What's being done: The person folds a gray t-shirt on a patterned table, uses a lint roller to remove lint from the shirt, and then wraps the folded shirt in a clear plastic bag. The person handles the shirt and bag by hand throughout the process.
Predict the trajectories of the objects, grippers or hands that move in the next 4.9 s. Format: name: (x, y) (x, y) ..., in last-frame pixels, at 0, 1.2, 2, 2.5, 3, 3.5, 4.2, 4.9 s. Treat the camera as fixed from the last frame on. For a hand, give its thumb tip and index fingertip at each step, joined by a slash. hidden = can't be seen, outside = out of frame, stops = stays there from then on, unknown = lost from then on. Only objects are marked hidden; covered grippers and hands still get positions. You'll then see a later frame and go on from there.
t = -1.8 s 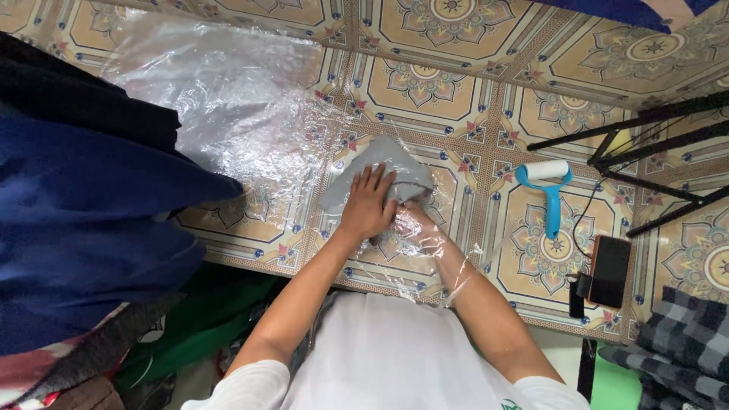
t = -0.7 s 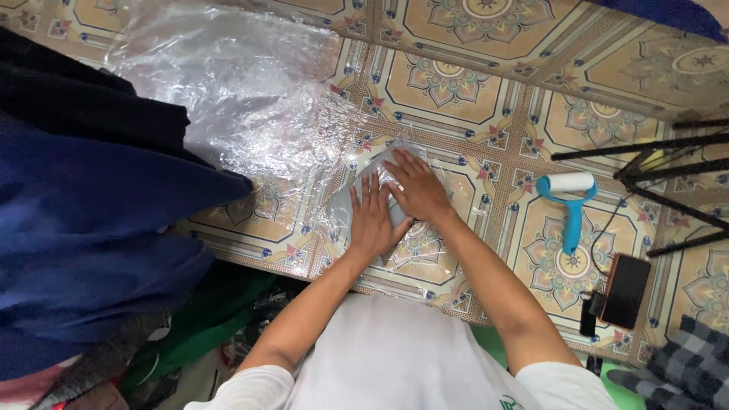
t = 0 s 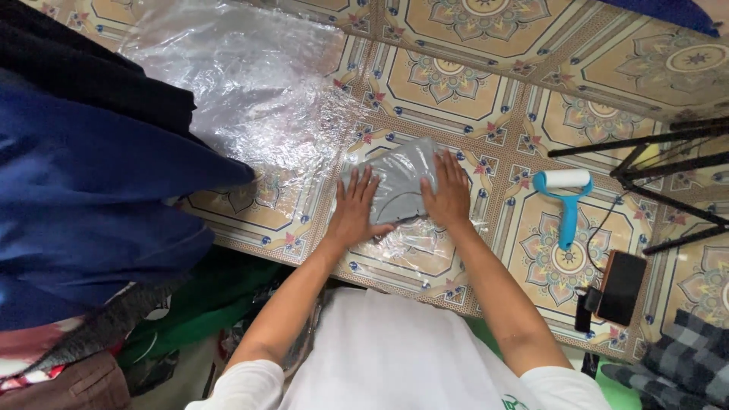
folded gray t-shirt: (398, 184) (412, 182) (429, 214) (424, 210) (424, 208) (427, 210) (426, 211) (420, 208)
clear plastic bag: (403, 211) (409, 210) (425, 228) (424, 210) (425, 210) (427, 211) (428, 213) (420, 210)
left hand: (395, 233)/(378, 176) (367, 203)/(343, 187) (385, 218)/(380, 217) (393, 205)/(387, 184) (373, 236)/(371, 223) (436, 197)/(436, 167) (429, 218)/(430, 185) (413, 214)/(403, 174)
right hand: (421, 180)/(434, 154) (453, 210)/(462, 200) (495, 220)/(492, 222) (479, 207)/(471, 202) (491, 227)/(491, 218) (488, 232)/(492, 213) (424, 209)/(429, 184) (433, 210)/(448, 179)

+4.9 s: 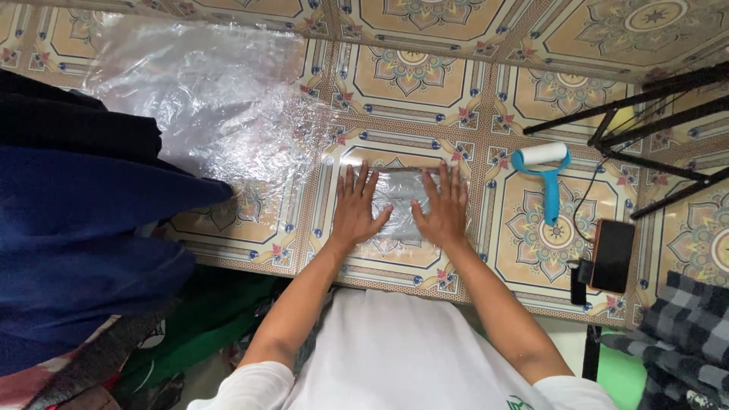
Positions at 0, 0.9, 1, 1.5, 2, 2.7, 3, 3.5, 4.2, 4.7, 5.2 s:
folded gray t-shirt: (400, 203) (397, 208) (396, 208) (394, 200) (395, 209) (393, 201) (391, 208) (392, 204) (417, 184) (418, 197) (418, 208)
clear plastic bag: (400, 205) (397, 209) (396, 209) (392, 201) (394, 209) (391, 200) (389, 207) (388, 203) (416, 183) (418, 197) (419, 207)
left hand: (393, 209)/(378, 171) (388, 211)/(370, 175) (388, 211)/(372, 178) (371, 174)/(369, 145) (390, 209)/(381, 178) (368, 192)/(356, 188) (365, 186)/(350, 191) (345, 210)/(345, 207) (369, 193)/(370, 193) (382, 201)/(371, 189) (429, 216)/(412, 183)
right hand: (413, 203)/(424, 170) (419, 217)/(429, 184) (418, 220)/(431, 187) (409, 234)/(430, 216) (408, 203)/(412, 181) (410, 179)/(419, 159) (390, 156)/(415, 117) (395, 153)/(400, 137) (463, 156)/(463, 159) (464, 182)/(463, 191) (483, 176)/(484, 172)

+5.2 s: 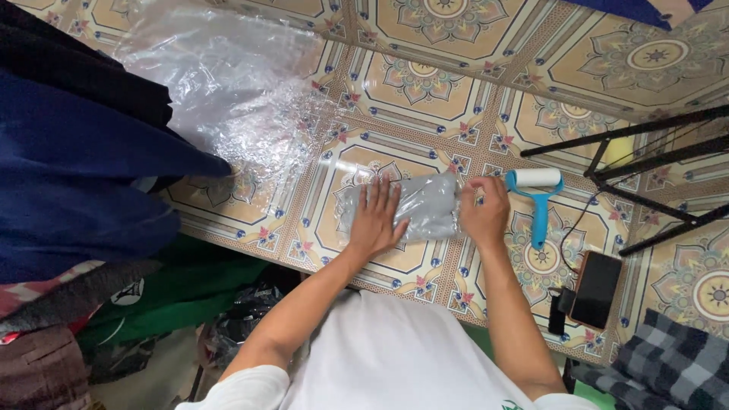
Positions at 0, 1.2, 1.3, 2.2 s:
left hand: (409, 219)/(398, 186) (395, 215)/(384, 182) (393, 216)/(379, 182) (392, 217)/(388, 186)
right hand: (468, 188)/(468, 184) (405, 207)/(415, 182) stops

